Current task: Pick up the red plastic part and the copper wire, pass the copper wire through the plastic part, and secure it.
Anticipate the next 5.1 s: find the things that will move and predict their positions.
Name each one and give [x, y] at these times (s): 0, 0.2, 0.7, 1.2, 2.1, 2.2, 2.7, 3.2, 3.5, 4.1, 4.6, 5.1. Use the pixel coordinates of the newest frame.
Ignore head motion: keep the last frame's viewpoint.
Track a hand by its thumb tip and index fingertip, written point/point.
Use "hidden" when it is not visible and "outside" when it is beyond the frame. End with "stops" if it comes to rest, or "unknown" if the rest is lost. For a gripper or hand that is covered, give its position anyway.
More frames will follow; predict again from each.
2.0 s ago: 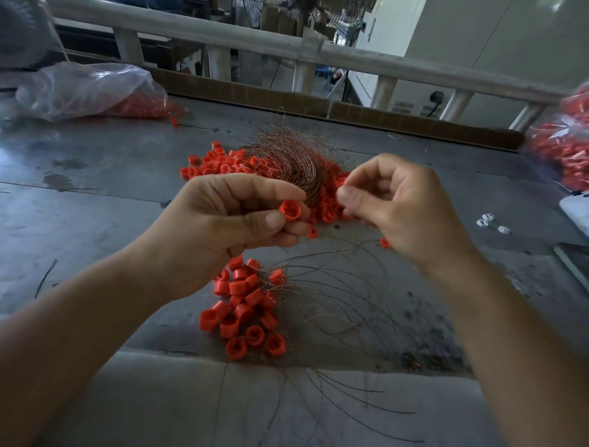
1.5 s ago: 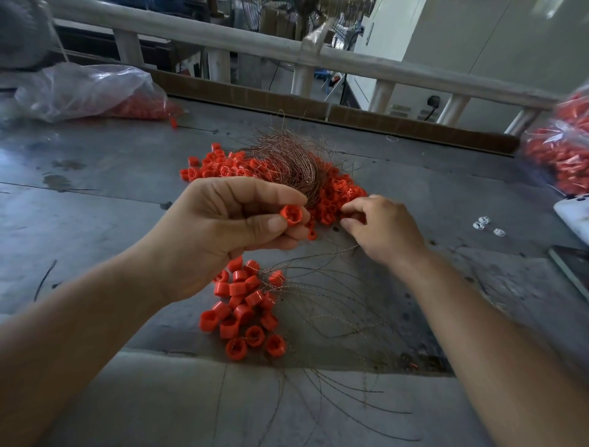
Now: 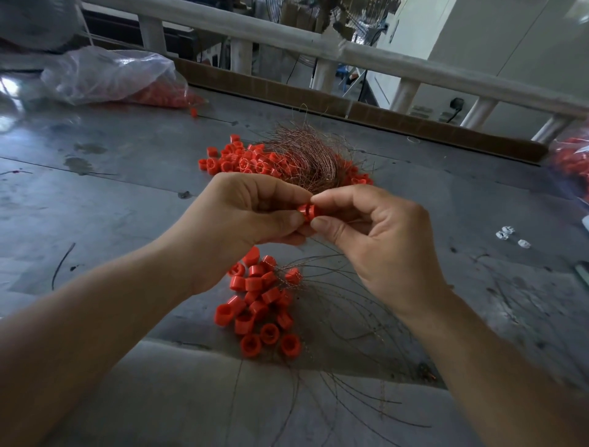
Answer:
red plastic cap: [304, 213] [304, 217] [309, 223] [315, 225] [319, 236] [320, 237] [314, 224] [259, 256] stops
red plastic insert: [312, 212] [311, 215] [312, 221] [315, 223] [317, 234] [319, 235] [311, 224] hidden hidden hidden hidden hidden
thin copper wire: [329, 255] [329, 258] [329, 260] [333, 263] [346, 313] [346, 315] [345, 311] [332, 233] [311, 271] [317, 261] [336, 256] [336, 256]
red plastic cap: hidden hidden hidden hidden hidden hidden hidden hidden hidden [230, 192] [266, 170] [288, 185]
left hand: [300, 228]/[316, 204] [303, 231]/[323, 209] [305, 234]/[326, 212] [305, 240]/[332, 225] [326, 259]/[336, 180] [328, 254]/[339, 180] [320, 215]/[332, 171] [276, 215]/[307, 187] [226, 172]/[240, 163] [230, 191]/[236, 180] [273, 178]/[283, 153] [301, 197]/[307, 168]
right hand: [306, 219]/[306, 189] [304, 223]/[305, 189] [304, 227]/[306, 204] [303, 232]/[307, 201] [307, 239]/[301, 234] [306, 239]/[303, 236] [299, 242]/[302, 194] [321, 220]/[321, 230] [303, 263]/[304, 271] [310, 252]/[315, 259] [345, 212]/[339, 204] [340, 211]/[327, 187]

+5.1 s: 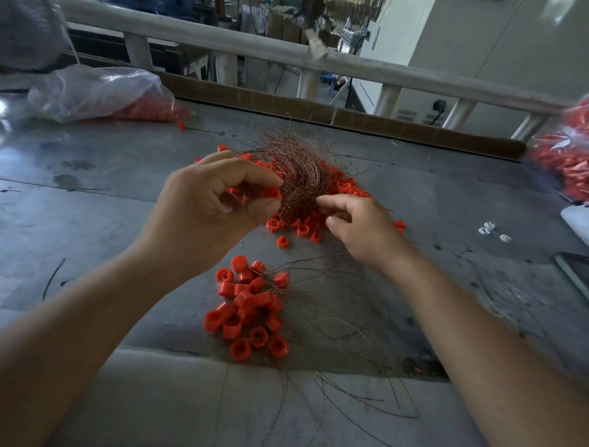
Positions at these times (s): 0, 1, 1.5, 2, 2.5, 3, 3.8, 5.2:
red plastic cap: [271, 194] [278, 225] [302, 246] [295, 219] [295, 211] [297, 210] [294, 206] [299, 216]
thin copper wire: [316, 200] [332, 199] [303, 211] [361, 160] [321, 195] [310, 216] [311, 214] [339, 255]
left hand: [283, 204]/[287, 177] [316, 247]/[320, 220] [309, 256]/[329, 235] [301, 240]/[316, 208] [293, 237]/[306, 197] [291, 232]/[313, 193] [283, 222]/[310, 187] [297, 236]/[314, 209]
right hand: [327, 216]/[313, 192] [329, 191]/[346, 186] [299, 214]/[291, 203] [376, 156]/[378, 153] [324, 194]/[319, 186] [309, 215]/[306, 216] [313, 213]/[300, 211] [348, 213]/[343, 213]

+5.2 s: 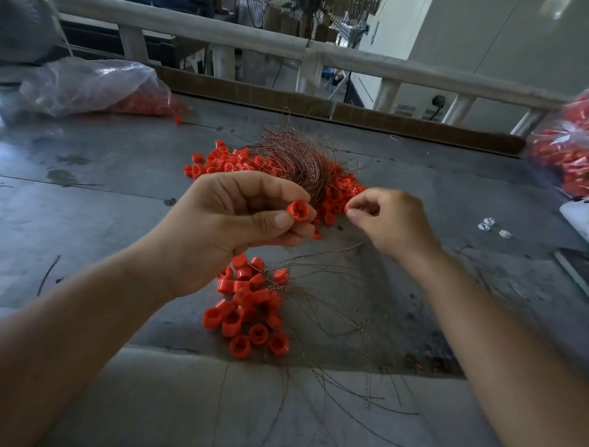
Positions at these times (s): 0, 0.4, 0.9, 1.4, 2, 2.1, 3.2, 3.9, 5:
red plastic cap: [298, 210] [294, 213] [288, 212] [288, 217] [290, 222] [291, 224] [295, 238] [270, 196] hidden
thin copper wire: [339, 250] [331, 250] [314, 252] [311, 253] [311, 255] [312, 256] [331, 311] [287, 228] [304, 266]
red plastic insert: [349, 210] [331, 196] [300, 209] [294, 216] [294, 221] [294, 223] [296, 236] [270, 196] hidden
left hand: [297, 230]/[313, 203] [285, 227]/[313, 205] [284, 224]/[298, 205] [285, 227]/[307, 210] [286, 231]/[309, 219] [285, 235]/[309, 220] [314, 259]/[320, 175] [267, 185]/[294, 146] [276, 272]/[279, 265]
right hand: [347, 208]/[342, 209] [331, 195]/[324, 185] [292, 216]/[288, 191] [288, 225]/[287, 187] [288, 228]/[288, 196] [285, 230]/[287, 198] [280, 247]/[280, 247] [289, 230]/[280, 227] [301, 269]/[312, 270]

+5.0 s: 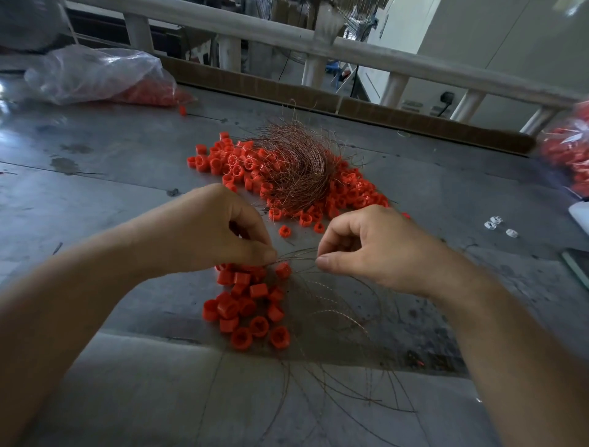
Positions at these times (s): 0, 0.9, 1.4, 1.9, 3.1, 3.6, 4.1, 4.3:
thin copper wire: [308, 259] [330, 250] hidden hidden hidden hidden hidden hidden
red plastic cap: hidden [218, 182] [283, 223] [282, 221] [287, 199] [298, 190] stops
thin copper wire: hidden hidden hidden [351, 174] [304, 204] [314, 198] stops
left hand: [281, 264]/[284, 257] [230, 191]/[230, 181] [300, 246]/[309, 222] [300, 246]/[309, 221] [302, 225]/[307, 194] [293, 216]/[315, 176] [287, 210]/[309, 165] [285, 211]/[309, 173]
right hand: [306, 261]/[317, 263] [328, 214]/[340, 229] [338, 210]/[334, 201] [355, 176]/[345, 166] [308, 205]/[304, 207] [314, 200]/[309, 201] [321, 196]/[313, 198] [320, 198]/[313, 200]

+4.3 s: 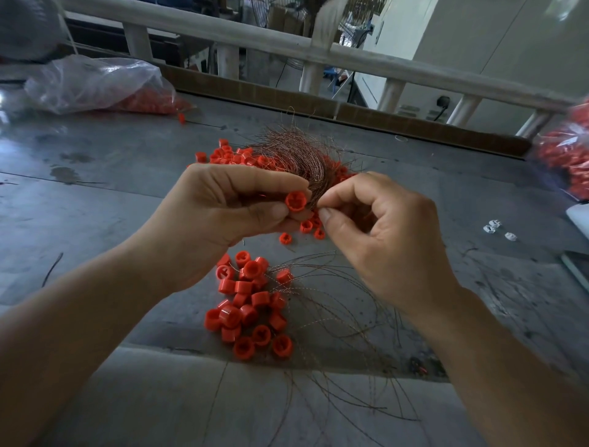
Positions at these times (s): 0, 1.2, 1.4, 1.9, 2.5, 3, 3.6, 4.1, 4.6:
red plastic cap: [296, 201] [297, 206] [300, 209] [305, 216] [301, 216] [295, 214] [295, 222] [297, 223] [302, 235]
thin copper wire: [315, 208] [345, 248] [341, 246] [349, 255] [319, 255] [311, 255] [309, 257] [312, 257] [338, 313]
red plastic insert: hidden hidden [337, 213] [375, 186] [334, 203] [309, 212] [300, 221] [300, 222] [304, 234]
left hand: [285, 221]/[308, 183] [287, 227]/[312, 203] [288, 227]/[315, 203] [294, 231]/[319, 209] [290, 233]/[321, 205] [289, 230]/[310, 210] [289, 237]/[313, 215] [290, 240]/[314, 219] [310, 246]/[313, 211]
right hand: [320, 208]/[312, 209] [347, 211]/[341, 206] [331, 210]/[333, 204] [367, 186]/[370, 178] [336, 205]/[323, 193] [299, 227]/[300, 203] [291, 231]/[291, 205] [292, 233]/[293, 208] [281, 245]/[277, 229]

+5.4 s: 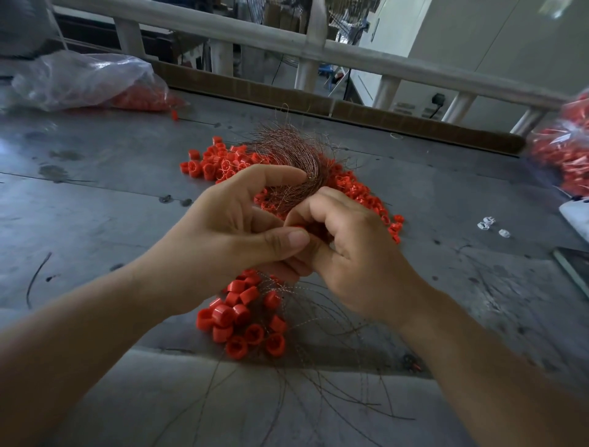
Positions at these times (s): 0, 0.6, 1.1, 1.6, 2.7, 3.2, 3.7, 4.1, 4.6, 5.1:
red plastic cap: [274, 204] [252, 176] [217, 259] hidden hidden hidden hidden hidden hidden hidden
thin copper wire: [322, 309] [285, 215] [327, 225] [314, 268] hidden hidden hidden hidden hidden hidden
red plastic insert: [275, 204] [253, 176] hidden hidden hidden hidden hidden hidden hidden hidden
red plastic cap: hidden hidden hidden hidden [224, 207] [262, 204] [269, 213] [271, 215] [270, 206] hidden
thin copper wire: hidden hidden hidden hidden hidden hidden hidden [308, 189] [330, 179] [310, 200]
left hand: [305, 245]/[311, 178] [239, 167]/[277, 142] [250, 203]/[265, 190] [279, 283]/[289, 262] [221, 203]/[231, 191] [268, 221]/[275, 198] [269, 222]/[283, 204] [271, 223]/[283, 206] [273, 220]/[280, 199] [294, 227]/[305, 219]
right hand: [277, 237]/[277, 235] [288, 225]/[280, 229] [326, 224]/[337, 237] [312, 273]/[326, 277] [352, 185]/[361, 203] [334, 204]/[331, 195] [305, 211]/[308, 171] [304, 210]/[304, 174] [337, 175]/[332, 173] [323, 189]/[320, 190]

